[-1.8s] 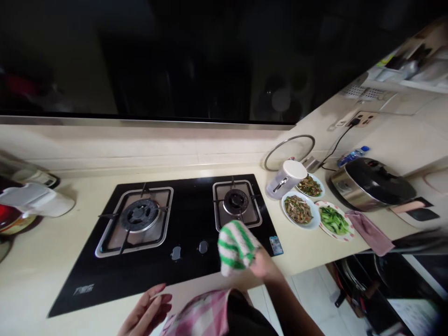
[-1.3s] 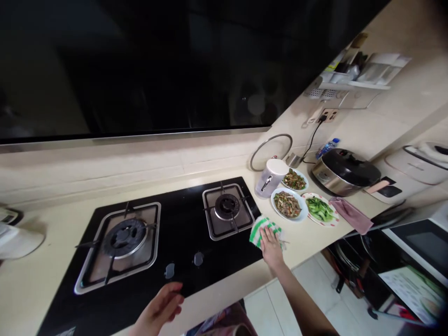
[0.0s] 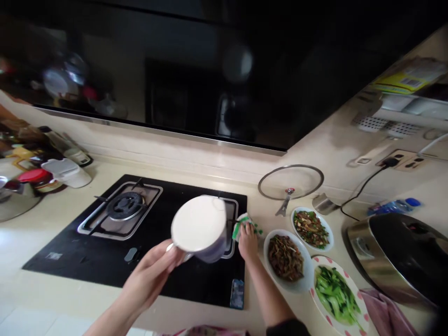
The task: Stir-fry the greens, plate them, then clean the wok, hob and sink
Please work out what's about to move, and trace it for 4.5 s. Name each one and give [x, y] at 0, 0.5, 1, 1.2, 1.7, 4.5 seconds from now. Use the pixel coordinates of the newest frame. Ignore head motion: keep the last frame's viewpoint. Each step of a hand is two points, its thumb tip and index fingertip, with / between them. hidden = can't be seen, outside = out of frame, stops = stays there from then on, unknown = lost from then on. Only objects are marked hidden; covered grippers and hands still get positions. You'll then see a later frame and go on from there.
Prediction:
green and white striped cloth: [246, 227] [240, 192] [244, 260] [242, 285] [242, 288] [183, 193]
translucent jug with white lid: [203, 229] [179, 236] [149, 245] [232, 216] [280, 206] [268, 203]
right hand: [244, 235]/[242, 224] [239, 199]/[233, 192] [244, 279]/[235, 257] [243, 311]/[232, 284] [234, 308]/[232, 283] [182, 198]/[182, 194]

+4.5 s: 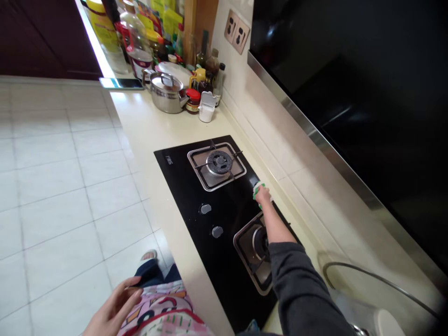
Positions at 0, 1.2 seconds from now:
green and white striped cloth: [259, 190] [252, 175]
left hand: [138, 293]/[139, 282] [93, 325]/[101, 316]
right hand: [256, 194]/[256, 190] [247, 184]/[248, 173]

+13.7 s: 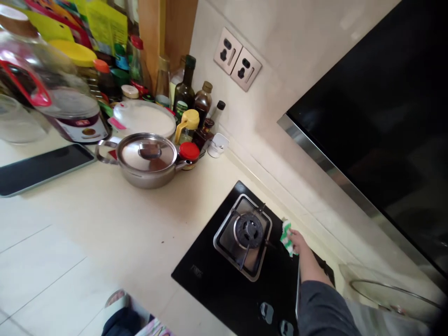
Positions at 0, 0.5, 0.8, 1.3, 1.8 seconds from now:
green and white striped cloth: hidden [250, 189] [228, 190] [209, 219] [246, 293]

